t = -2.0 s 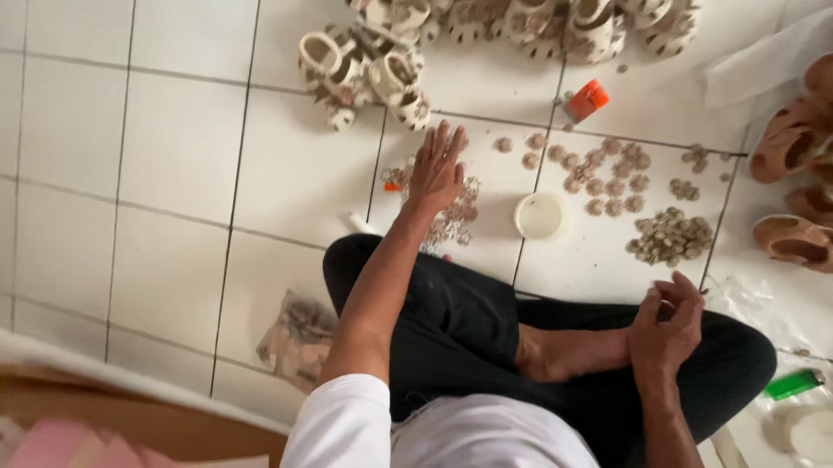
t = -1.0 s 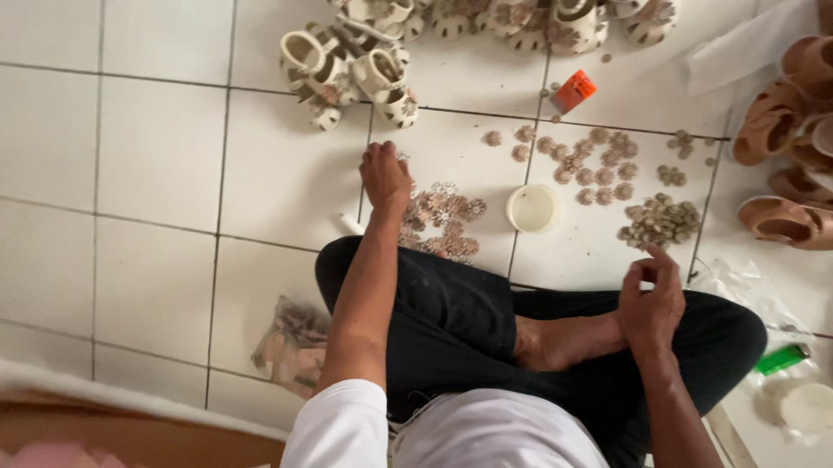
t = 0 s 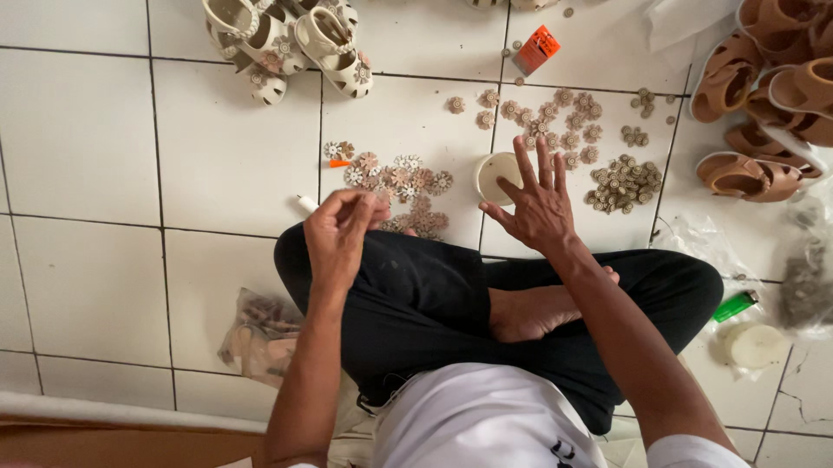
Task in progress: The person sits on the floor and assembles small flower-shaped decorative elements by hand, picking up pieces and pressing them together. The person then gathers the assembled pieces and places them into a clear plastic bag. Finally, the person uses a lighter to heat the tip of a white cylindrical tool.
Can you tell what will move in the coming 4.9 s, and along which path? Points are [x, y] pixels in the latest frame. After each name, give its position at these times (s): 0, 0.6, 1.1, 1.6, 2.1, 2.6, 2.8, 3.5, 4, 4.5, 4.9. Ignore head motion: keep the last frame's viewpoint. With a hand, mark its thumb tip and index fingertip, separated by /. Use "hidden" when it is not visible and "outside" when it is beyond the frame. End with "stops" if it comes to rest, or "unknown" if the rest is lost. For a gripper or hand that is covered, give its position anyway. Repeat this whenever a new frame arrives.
pink flower cutout: [381, 204] [441, 216] [497, 249] [504, 248] [505, 250] [492, 246] [470, 247] [480, 246] [538, 260] [537, 268] [537, 268]
small bronze flower center: hidden hidden hidden hidden hidden hidden hidden hidden [564, 273] [538, 269] [538, 269]
left hand: [371, 195]/[377, 193] [434, 224]/[441, 214] [483, 250]/[498, 240] [493, 260]/[506, 247] [493, 263]/[504, 247] [476, 250]/[490, 242] [455, 251]/[467, 247] [468, 245]/[481, 246] [528, 263]/[539, 255] [524, 272]/[539, 263] [525, 273]/[539, 262]
right hand: [482, 209]/[501, 182] [511, 222]/[523, 210] [516, 260]/[522, 245] [515, 274]/[510, 260] [511, 275]/[507, 257] [644, 233]/[674, 221] [656, 207]/[683, 186] [615, 185]/[632, 163] [575, 278]/[613, 256] [557, 271]/[593, 260] [543, 277]/[574, 259]

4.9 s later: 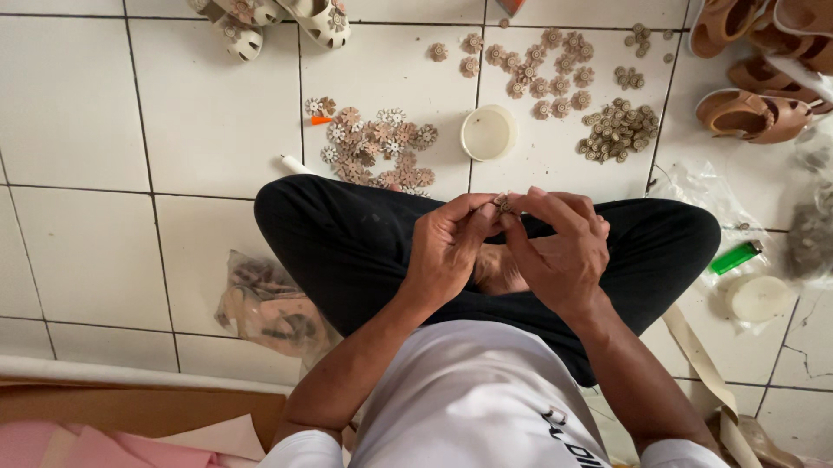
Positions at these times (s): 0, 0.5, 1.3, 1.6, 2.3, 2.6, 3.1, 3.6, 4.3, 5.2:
pink flower cutout: [502, 203] [499, 203] [506, 215] [511, 218] [508, 216] [513, 213] [446, 138] [447, 65] [423, 74] [423, 74]
left hand: [490, 209]/[506, 198] [483, 208]/[501, 197] [501, 224]/[500, 212] [506, 226]/[501, 213] [504, 226]/[503, 222] [499, 221]/[502, 221] [439, 138]/[443, 143] [441, 67]/[440, 59] [409, 76]/[404, 78] [392, 115]/[386, 126]
right hand: [510, 213]/[536, 189] [519, 223]/[513, 204] [518, 223]/[540, 172] [521, 223]/[546, 172] [518, 221]/[541, 176] [516, 221]/[537, 171] [576, 193]/[600, 170] [564, 194]/[579, 184] [559, 191]/[574, 175] [563, 192]/[583, 173]

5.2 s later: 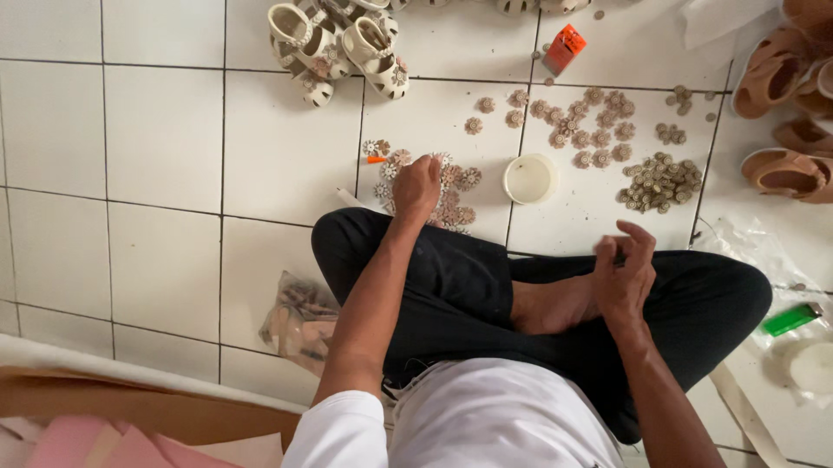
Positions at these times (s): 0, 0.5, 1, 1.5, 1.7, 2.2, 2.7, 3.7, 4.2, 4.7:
pink flower cutout: hidden hidden [445, 194] [455, 210] [463, 210] [490, 212] [494, 218] [492, 226] [469, 217] [490, 218]
left hand: [438, 158]/[432, 167] [447, 176]/[449, 167] [442, 201]/[443, 189] [445, 214]/[452, 207] [454, 213]/[462, 205] [481, 221]/[489, 206] [488, 231]/[497, 214] [482, 234]/[489, 222] [462, 224]/[470, 216] [481, 230]/[489, 215]
right hand: [603, 239]/[624, 222] [600, 239]/[616, 220] [519, 212]/[537, 179] [511, 207]/[531, 182] [518, 210]/[537, 190] [515, 242]/[510, 224] [508, 240]/[501, 222] [545, 221]/[555, 200] [515, 212]/[537, 193] [515, 246]/[502, 224]

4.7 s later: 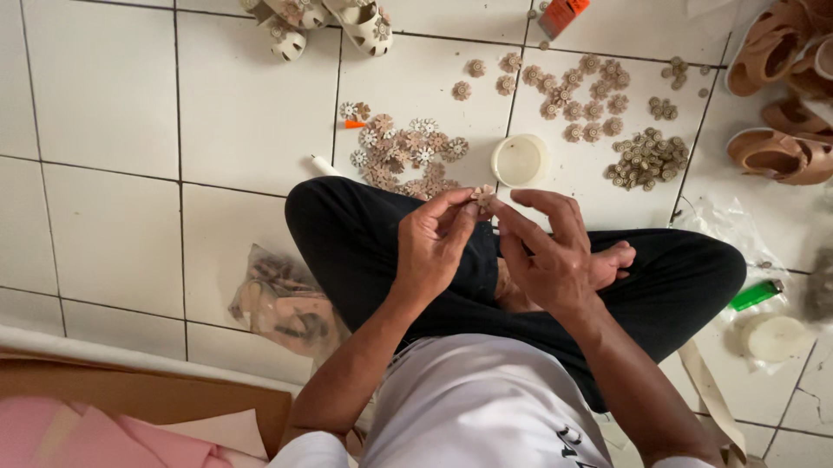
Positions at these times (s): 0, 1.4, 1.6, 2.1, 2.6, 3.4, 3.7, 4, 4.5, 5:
pink flower cutout: [483, 196] [489, 210] [510, 219] [532, 226] [531, 234] [593, 249] [605, 253] stops
small bronze flower center: hidden hidden [659, 181] [584, 237] [652, 259] [636, 270] [617, 266] [608, 265] stops
left hand: [474, 209]/[482, 193] [481, 215]/[488, 207] [501, 221]/[511, 214] [521, 232]/[532, 220] [519, 238]/[533, 228] [579, 255]/[589, 246] [591, 259]/[602, 247] [590, 269]/[608, 259] stops
right hand: [509, 226]/[498, 203] [643, 161]/[661, 142] [666, 183]/[687, 172] [591, 236]/[620, 219] [657, 261]/[717, 236] [645, 277]/[689, 263] [625, 276]/[673, 262] [616, 268]/[666, 258] [611, 268]/[663, 259] [605, 270]/[658, 260]

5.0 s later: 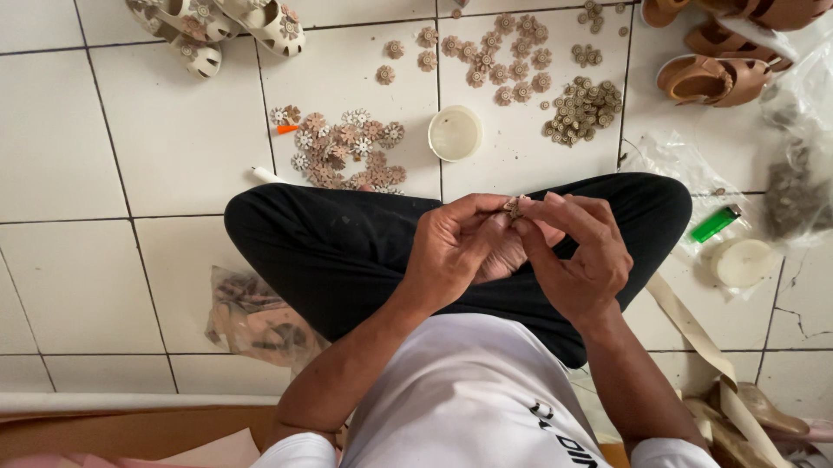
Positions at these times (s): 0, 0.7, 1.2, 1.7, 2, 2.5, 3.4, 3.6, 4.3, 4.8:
pink flower cutout: [512, 207] [507, 203] [517, 215] [472, 198] [408, 145] [369, 56] stops
small bronze flower center: [513, 209] [507, 203] [518, 214] [472, 198] hidden hidden hidden hidden hidden hidden
left hand: [503, 219]/[517, 208] [496, 216]/[510, 201] [509, 224]/[513, 214] [462, 198]/[480, 192] [391, 138]/[407, 143] [367, 43]/[367, 42] [389, 129]/[390, 121] [392, 122]/[389, 123] [401, 179]/[397, 160] [406, 177]/[409, 167]
right hand: [519, 218]/[553, 196] [536, 229]/[523, 213] [550, 215]/[576, 177] [545, 204]/[562, 172] [542, 187]/[556, 167] [531, 180]/[542, 158] [536, 182]/[554, 162] [528, 181]/[541, 158] [420, 162]/[429, 131] [435, 163]/[440, 135]

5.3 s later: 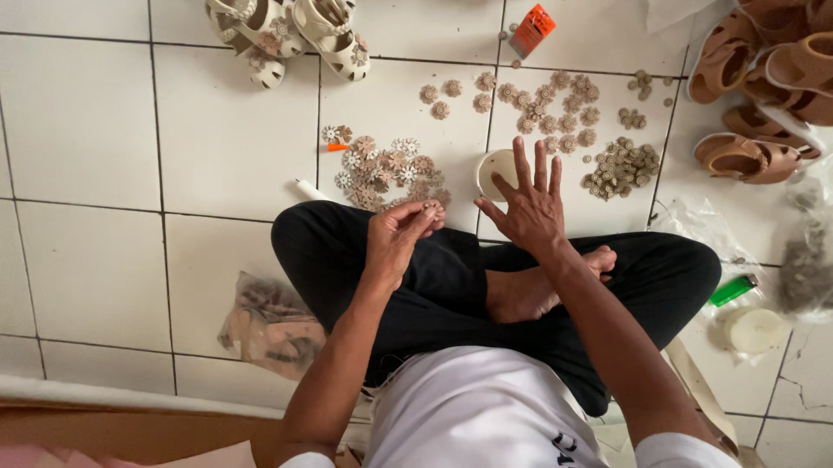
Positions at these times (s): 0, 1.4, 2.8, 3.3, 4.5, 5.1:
pink flower cutout: [433, 209] [487, 221] [516, 234] [527, 249] [586, 272] [584, 275]
small bronze flower center: hidden hidden [616, 212] [646, 251] [586, 277] [586, 279]
left hand: [430, 211]/[436, 203] [471, 227]/[489, 215] [500, 230]/[515, 225] [514, 245]/[531, 239] [572, 272]/[590, 266] [569, 275]/[587, 269]
right hand: [478, 205]/[495, 178] [495, 244]/[487, 226] [623, 218]/[659, 194] [657, 254]/[699, 238] [586, 283]/[640, 281] [588, 284]/[637, 282]

